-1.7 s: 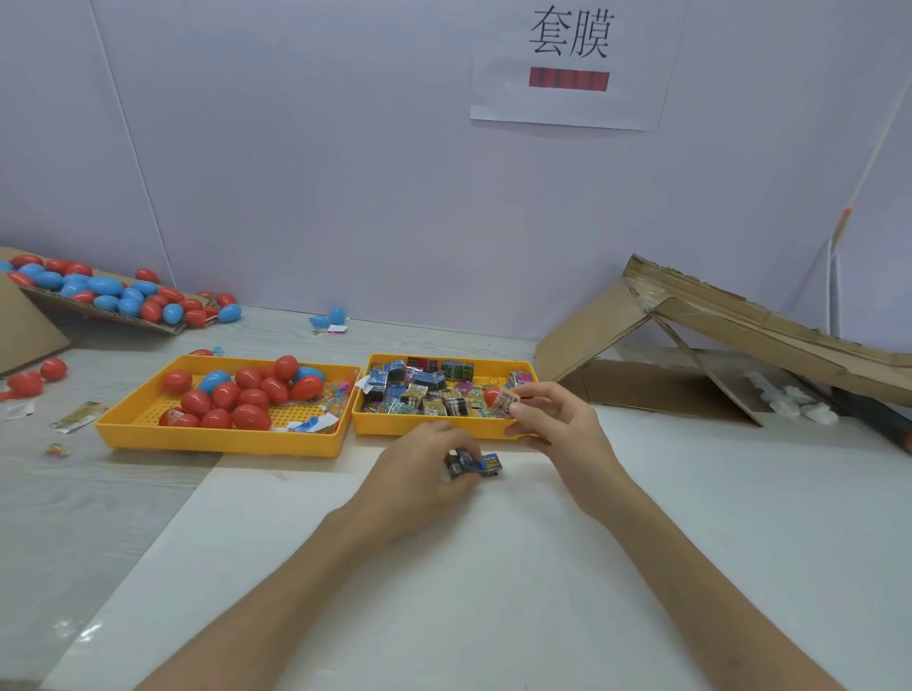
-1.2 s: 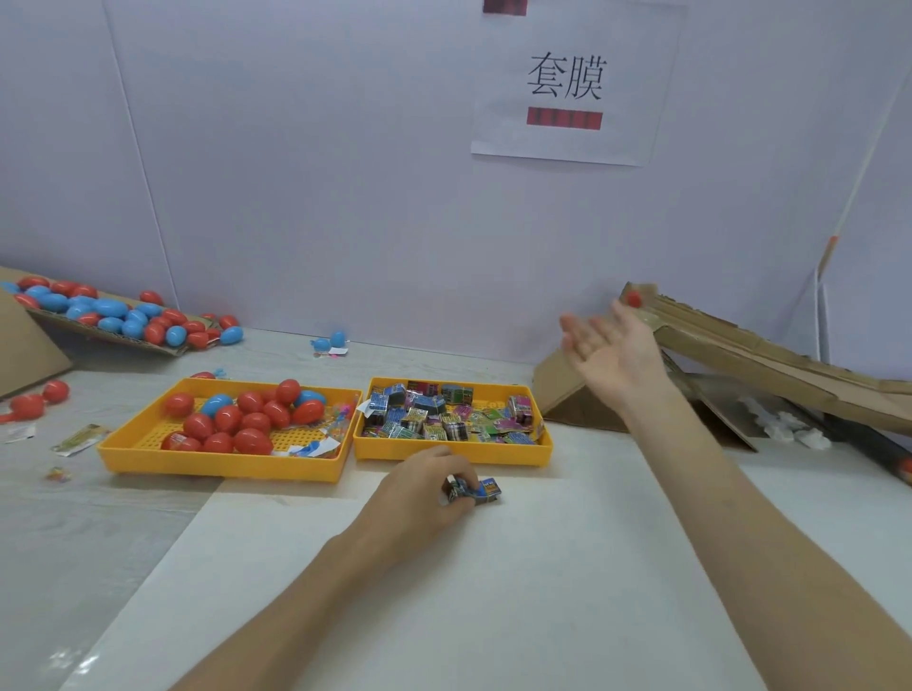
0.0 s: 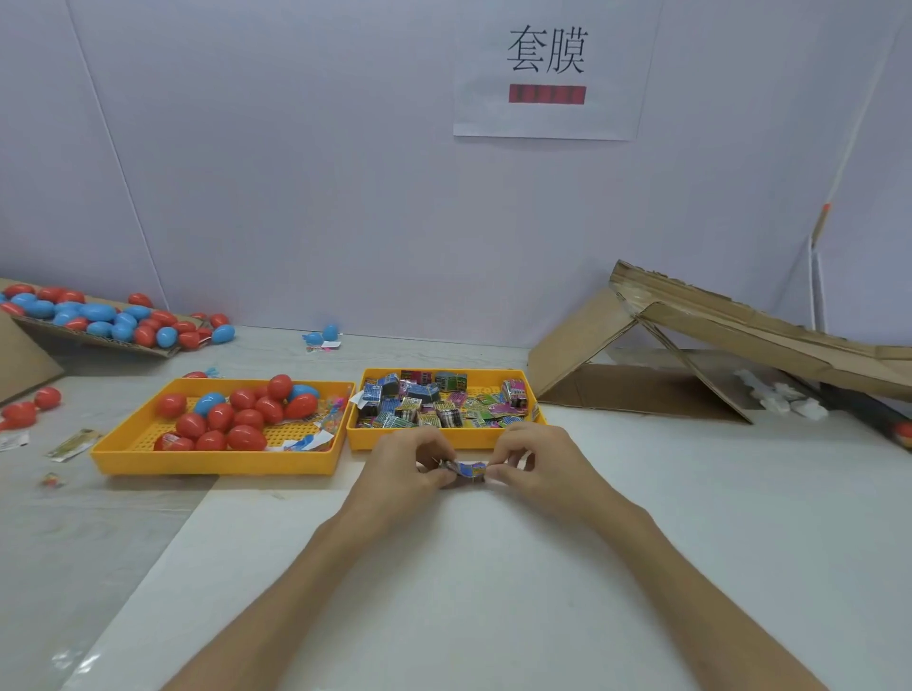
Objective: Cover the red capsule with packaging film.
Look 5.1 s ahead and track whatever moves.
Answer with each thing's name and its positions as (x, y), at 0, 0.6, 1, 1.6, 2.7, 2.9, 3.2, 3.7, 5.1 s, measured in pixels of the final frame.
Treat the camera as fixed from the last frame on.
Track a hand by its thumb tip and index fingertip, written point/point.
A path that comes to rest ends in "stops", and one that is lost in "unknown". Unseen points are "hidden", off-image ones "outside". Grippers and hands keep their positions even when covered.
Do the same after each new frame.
blue film sleeve: hidden hidden hidden hidden hidden hidden (461, 473) (508, 414) (507, 450)
left hand: (450, 473)/(457, 463) (448, 474)/(455, 464) (449, 473)/(452, 465) (436, 469)/(442, 459) (439, 467)/(446, 462) (435, 465)/(442, 459) (438, 468)/(445, 463) (445, 477)/(453, 452) (481, 480)/(465, 445)
right hand: (490, 470)/(496, 475) (481, 478)/(473, 474) (489, 481)/(492, 481) (487, 474)/(481, 474) (494, 472)/(499, 477) (504, 471)/(500, 453) (483, 478)/(481, 476) (531, 407)/(520, 410) (522, 432)/(509, 435)

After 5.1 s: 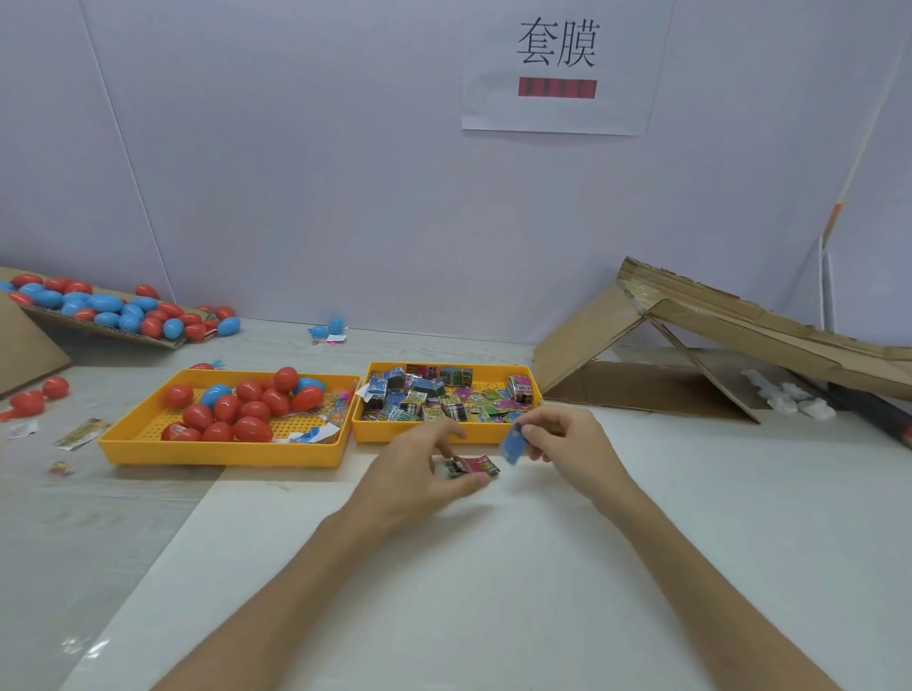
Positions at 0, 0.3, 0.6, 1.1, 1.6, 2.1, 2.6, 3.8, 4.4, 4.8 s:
stack of printed film sleeves: (470, 466) (464, 454) (477, 441) (476, 447) (478, 450) (481, 453) (468, 436) (461, 441) (456, 442) (448, 406)
blue film sleeve: (514, 445) (519, 461) stops
left hand: (487, 475)/(470, 440) (468, 455)/(471, 450) (479, 444)/(477, 433) (477, 460)/(482, 442) (472, 464)/(465, 447) (473, 468)/(462, 450) (468, 446)/(467, 423) (472, 446)/(487, 412) (469, 441)/(475, 429) (449, 411)/(438, 406)
right hand: (527, 428)/(515, 430) (519, 443)/(510, 428) (499, 446)/(497, 438) (492, 456)/(495, 449) (484, 458)/(486, 446) (488, 462)/(488, 451) (495, 437)/(499, 434) (489, 441)/(493, 443) (486, 445)/(488, 446) (482, 431)/(479, 416)

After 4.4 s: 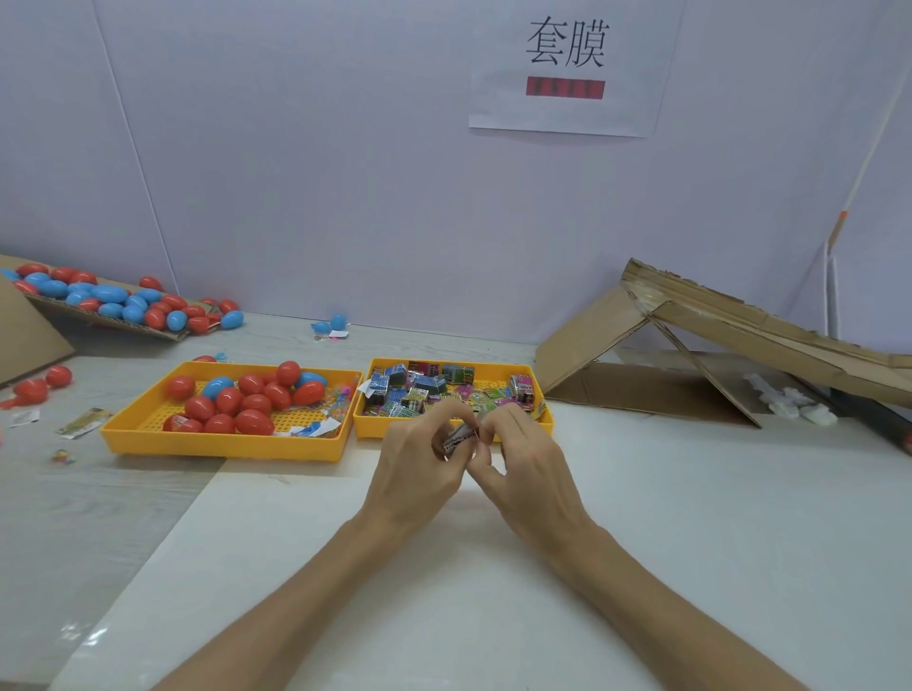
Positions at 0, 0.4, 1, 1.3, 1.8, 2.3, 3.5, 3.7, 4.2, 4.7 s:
stack of printed film sleeves: (457, 439) (450, 403) (465, 424) (468, 431) (458, 466) stops
blue film sleeve: (517, 464) (517, 464) (517, 464) (517, 464) (517, 464) (514, 451) (490, 355) stops
red capsule: (309, 393) (309, 393) (309, 393) (309, 393) (309, 393) (309, 393) (433, 387) (445, 391) (453, 428) (434, 419)
left hand: (470, 438)/(476, 426) (451, 408)/(440, 403) (466, 429)/(454, 420) (468, 434)/(458, 428) (448, 465)/(467, 454) (397, 403)/(421, 398) (454, 409)/(470, 417) (491, 418)/(489, 429) (497, 433)/(496, 425) (474, 424)/(479, 425)
right hand: (487, 442)/(489, 443) (484, 429)/(480, 414) (484, 438)/(485, 441) (485, 447)/(491, 447) (529, 441)/(520, 444) (515, 471)/(513, 466) (487, 452)/(491, 438) (496, 443)/(498, 432) (497, 441)/(497, 424) (480, 429)/(481, 422)

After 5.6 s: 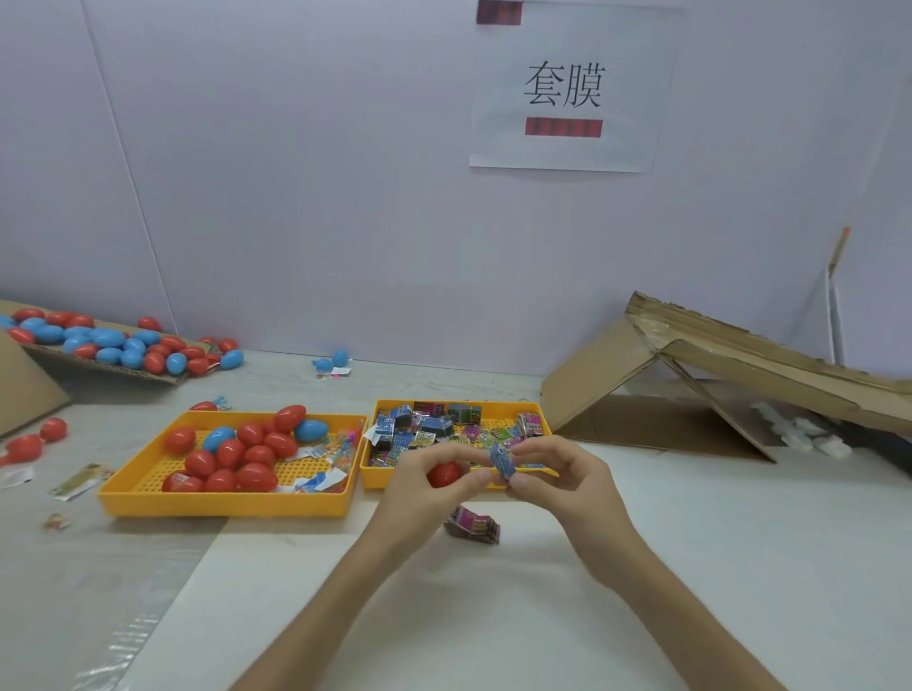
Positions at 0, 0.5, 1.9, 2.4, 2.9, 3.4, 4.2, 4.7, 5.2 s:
blue film sleeve: (502, 460) (495, 478) (515, 484) (515, 459) (507, 462) (511, 469) (493, 466) (497, 468) (494, 475)
red capsule: (445, 474) (451, 478) (457, 465) (480, 463) (488, 472) (496, 484) (478, 475) (480, 477) (470, 483)
left hand: (490, 469)/(496, 457) (492, 474)/(497, 478) (457, 453)/(482, 442) (487, 470)/(484, 435) (499, 474)/(497, 450) (502, 483)/(504, 459) (479, 460)/(477, 455) (483, 464)/(481, 459) (481, 470)/(478, 466)
right hand: (508, 480)/(511, 454) (500, 491)/(496, 456) (517, 475)/(521, 479) (528, 465)/(521, 464) (520, 466)/(509, 453) (515, 473)/(512, 469) (508, 485)/(493, 453) (528, 472)/(505, 460) (553, 466)/(537, 459)

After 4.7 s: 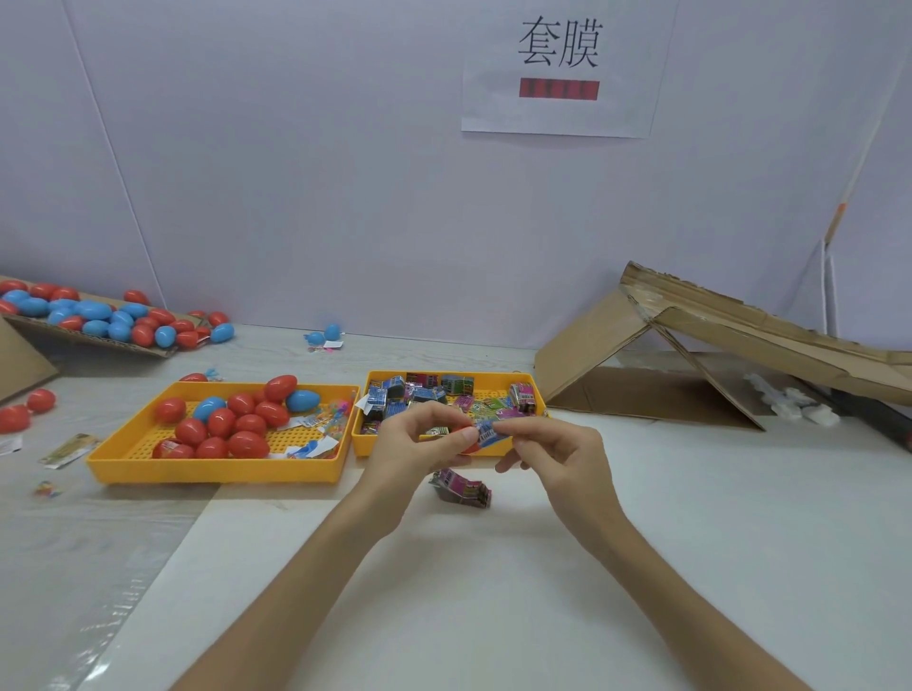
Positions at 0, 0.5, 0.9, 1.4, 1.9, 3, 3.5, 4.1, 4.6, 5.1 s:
blue film sleeve: (487, 432) (485, 440) (479, 433) (492, 438) (497, 432) (493, 436) (493, 440) (492, 447) stops
red capsule: (470, 440) (461, 446) (459, 438) (468, 441) (477, 436) (474, 438) (479, 445) (491, 447) stops
left hand: (474, 429)/(472, 424) (472, 435)/(469, 431) (470, 429)/(464, 423) (491, 440)/(482, 430) (481, 434)/(487, 415) (483, 435)/(484, 423) (481, 441)/(484, 429) (480, 442)/(478, 425) (490, 449)/(487, 418) (485, 436)/(492, 427)
right hand: (519, 437)/(495, 423) (544, 431)/(527, 423) (496, 440)/(495, 434) (500, 436)/(501, 441) (503, 432)/(503, 432) (494, 445)/(500, 443) (488, 454)/(509, 424) (482, 459)/(487, 432) (478, 465)/(484, 424) (482, 462)/(479, 428)

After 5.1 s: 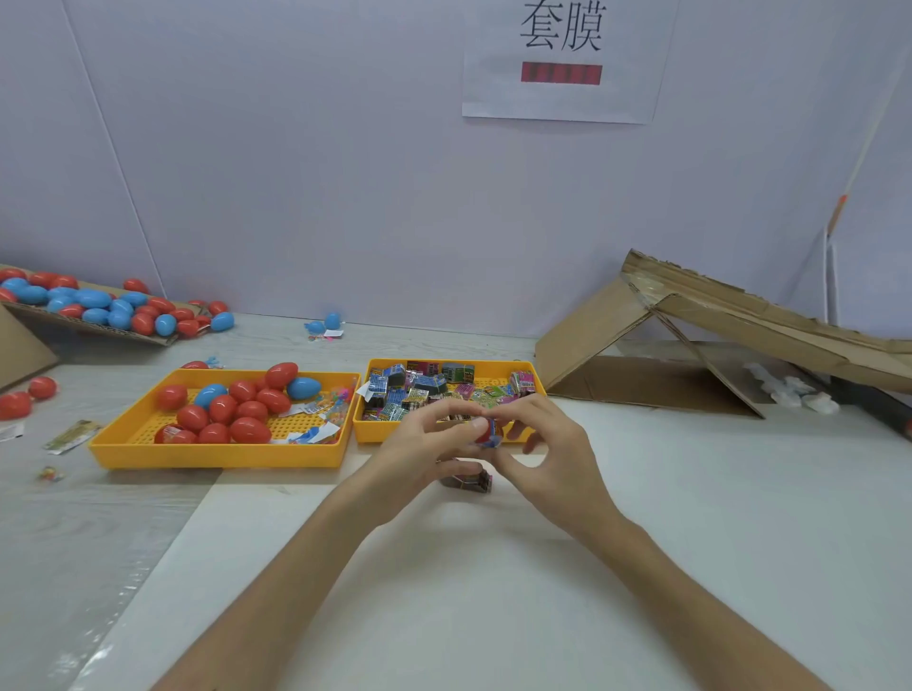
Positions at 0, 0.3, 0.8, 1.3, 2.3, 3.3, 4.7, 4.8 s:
left hand: (486, 421)/(493, 413) (472, 413)/(495, 402) (477, 416)/(496, 396) (482, 425)/(498, 398) (490, 428)/(500, 402) (494, 442)/(488, 403) (506, 449)/(505, 420) (507, 450)/(508, 418)
right hand: (483, 447)/(481, 414) (485, 431)/(488, 409) (500, 423)/(492, 406) (508, 419)/(493, 406) (505, 413)/(495, 413) (491, 421)/(487, 419) (506, 424)/(505, 434) (506, 425)/(505, 435)

